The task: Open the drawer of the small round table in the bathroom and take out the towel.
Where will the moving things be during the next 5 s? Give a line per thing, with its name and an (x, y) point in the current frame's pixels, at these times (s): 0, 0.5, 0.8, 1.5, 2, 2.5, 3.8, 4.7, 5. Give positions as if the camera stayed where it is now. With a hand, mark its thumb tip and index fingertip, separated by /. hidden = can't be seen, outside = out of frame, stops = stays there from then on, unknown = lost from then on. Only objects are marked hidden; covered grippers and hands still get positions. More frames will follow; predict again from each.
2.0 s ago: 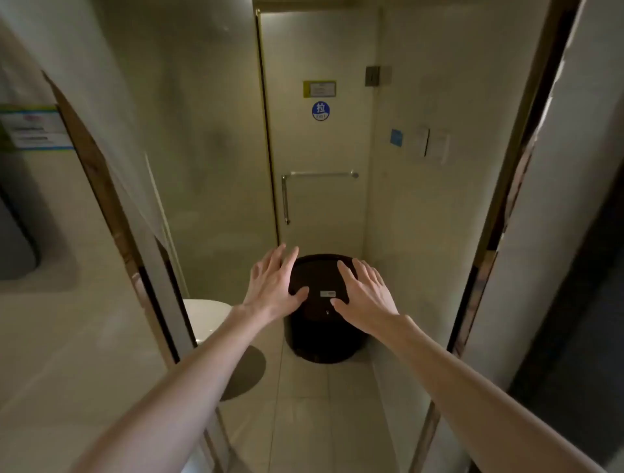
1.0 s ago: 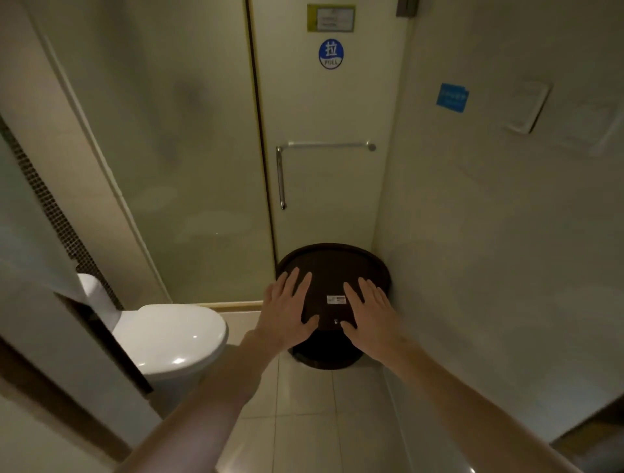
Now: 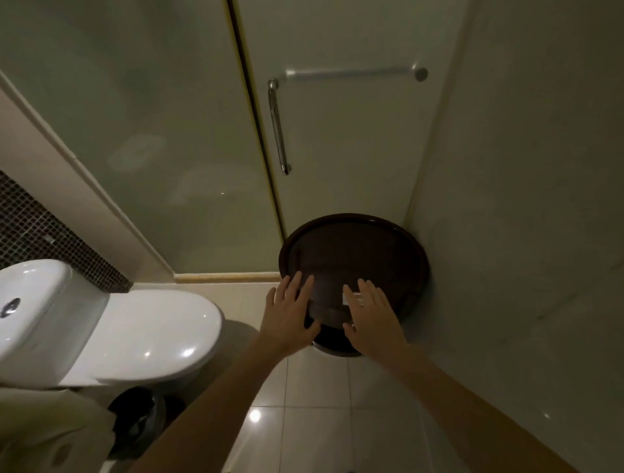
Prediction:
dark wooden drawer: (331, 319) (331, 319) (331, 319) (331, 319) (345, 317) (347, 330) (345, 368) (344, 373) (342, 377)
left hand: (321, 317)/(308, 274) (322, 311)/(316, 278) (325, 323)/(322, 294) (336, 310)/(338, 289) (342, 308)/(342, 290) (344, 308)/(341, 291) (344, 308)/(340, 291) (343, 309)/(340, 291) (341, 324)/(344, 303)
right hand: (339, 320)/(345, 282) (336, 321)/(342, 290) (337, 330)/(342, 303) (340, 336)/(341, 324) (343, 331)/(344, 328) (344, 339)/(345, 338) (345, 380)/(347, 389) (346, 391)/(351, 399) (341, 372)/(346, 373)

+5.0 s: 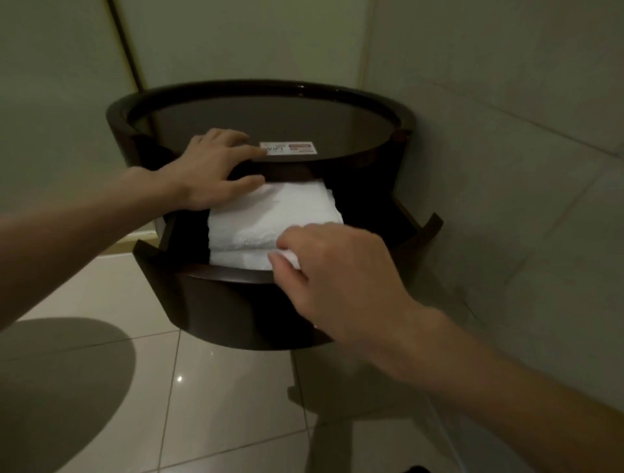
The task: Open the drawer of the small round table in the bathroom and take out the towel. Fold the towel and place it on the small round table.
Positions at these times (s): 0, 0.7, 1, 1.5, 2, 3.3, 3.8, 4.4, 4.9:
white folded towel: (271, 215) (277, 229) (275, 224) (270, 172) (274, 132) (260, 118) (267, 126) (264, 99) (264, 99)
white folded towel: (244, 259) (244, 259) (244, 259) (244, 259) (244, 259) (244, 259) (244, 259) (244, 259) (269, 224)
left hand: (261, 178)/(265, 148) (272, 235)/(282, 185) (266, 245)/(278, 191) (245, 176)/(259, 158) (254, 78)/(274, 63) (265, 104)/(265, 86) (269, 125)/(275, 107) (270, 157)/(287, 142) (276, 240)/(284, 217)
right hand: (266, 257)/(283, 265) (282, 244)/(268, 196) (288, 225)/(275, 204) (282, 169)/(273, 159) (278, 109)/(270, 66) (274, 119)/(270, 98) (279, 125)/(282, 106) (277, 167)/(268, 154) (298, 248)/(281, 223)

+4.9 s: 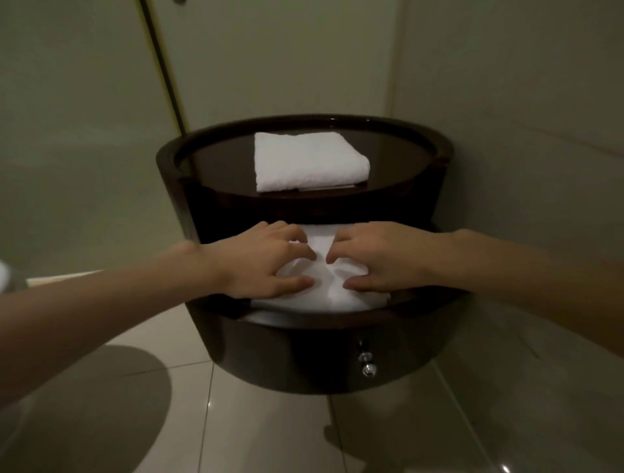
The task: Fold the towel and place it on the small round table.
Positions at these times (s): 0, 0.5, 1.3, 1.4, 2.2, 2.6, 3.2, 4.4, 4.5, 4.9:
white folded towel: (322, 273) (318, 268) (331, 211) (330, 205) (305, 45) (297, 105) (301, 129) stops
white folded towel: hidden hidden (321, 285) (321, 285) (321, 285) (321, 285) (321, 285) (321, 285) (321, 285) (322, 270)
left hand: (317, 278)/(323, 251) (304, 304)/(322, 263) (314, 188)/(318, 164) (314, 175)/(320, 153) (281, 17)/outside (276, 110)/(291, 67) (307, 137)/(304, 100) (315, 251)/(311, 242) (315, 271)/(317, 255) (315, 300)/(324, 267)
right hand: (339, 284)/(320, 258) (342, 297)/(322, 262) (341, 189)/(331, 161) (338, 193)/(327, 148) (324, 20)/outside (314, 96)/(302, 75) (321, 151)/(311, 123) (345, 238)/(330, 214) (347, 246)/(332, 220) (338, 288)/(324, 258)

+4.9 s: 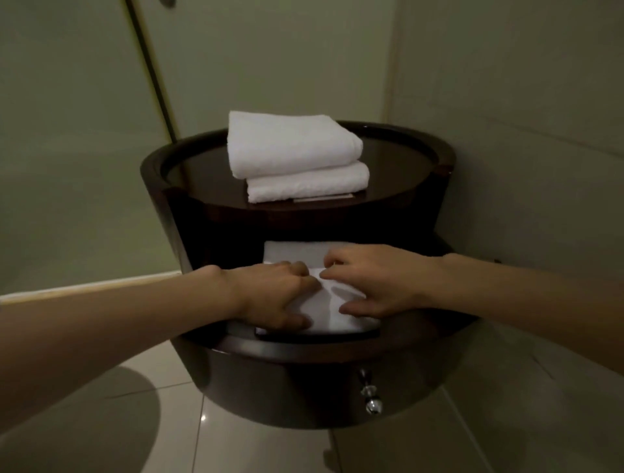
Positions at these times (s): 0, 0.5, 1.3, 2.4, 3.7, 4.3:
white folded towel: (320, 290) (316, 286) (316, 270) (329, 182) (286, 98) (285, 101)
left hand: (312, 321)/(322, 283) (311, 329)/(329, 277) (296, 306)/(324, 266) (293, 134)/(315, 122) (269, 114)/(279, 74) (271, 121)/(287, 78)
right hand: (337, 308)/(321, 275) (342, 331)/(317, 282) (339, 284)/(325, 267) (348, 124)/(351, 121) (317, 108)/(308, 92) (319, 106)/(306, 91)

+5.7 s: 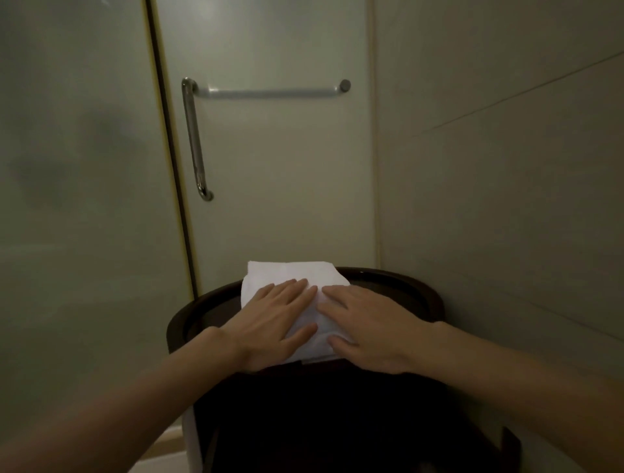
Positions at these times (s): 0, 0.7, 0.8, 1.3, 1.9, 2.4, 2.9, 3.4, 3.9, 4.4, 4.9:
dark wooden drawer: (341, 444) (341, 444) (341, 444) outside outside outside (320, 452) (315, 437) (311, 424) (316, 419) (316, 419)
left hand: (317, 324)/(317, 282) (320, 351)/(323, 306) (319, 353)/(322, 306) (323, 357)/(325, 308) (324, 358)/(328, 307) (323, 359)/(327, 308) (310, 353)/(324, 302) (299, 349)/(321, 299) (298, 350)/(321, 301) (297, 360)/(320, 301) (303, 355)/(310, 283)
right hand: (323, 334)/(315, 303) outside/(334, 430) outside/(331, 445) outside outside outside/(325, 430) (321, 442)/(323, 362) (321, 419)/(325, 363) (319, 410)/(324, 371) (318, 410)/(324, 376) (347, 352)/(329, 297)

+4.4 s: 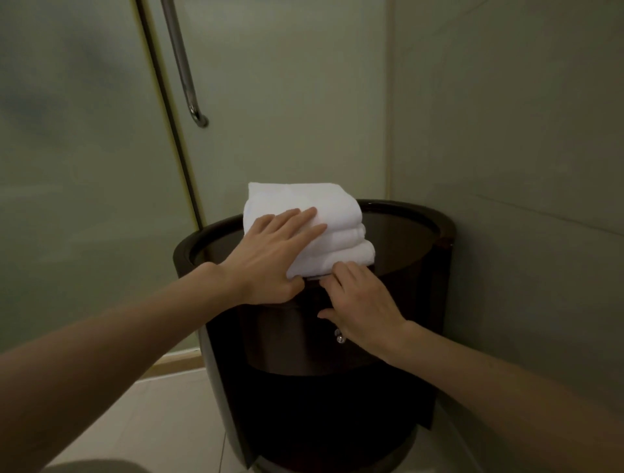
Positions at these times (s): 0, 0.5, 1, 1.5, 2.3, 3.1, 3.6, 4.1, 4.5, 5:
white folded towel: (333, 259) (333, 259) (315, 255) (306, 252) (305, 255) (292, 222) (258, 96) outside hidden hidden
white folded towel: (333, 239) (333, 239) (314, 236) (305, 235) (304, 239) (291, 204) (247, 62) outside hidden hidden
white folded towel: (302, 208) (302, 208) (302, 205) (301, 201) (301, 205) (293, 187) (257, 90) outside outside outside
left hand: (301, 277)/(325, 220) (308, 275)/(313, 201) (291, 263)/(308, 198) (291, 262)/(305, 197) (288, 249)/(292, 206) (283, 238)/(286, 192) (248, 142)/(263, 81) outside outside outside
right hand: (323, 325)/(329, 294) (352, 272)/(334, 217) (342, 256)/(323, 199) (321, 244)/(317, 208) (319, 249)/(312, 202) (313, 232)/(304, 189) (279, 139)/(278, 93) outside outside outside

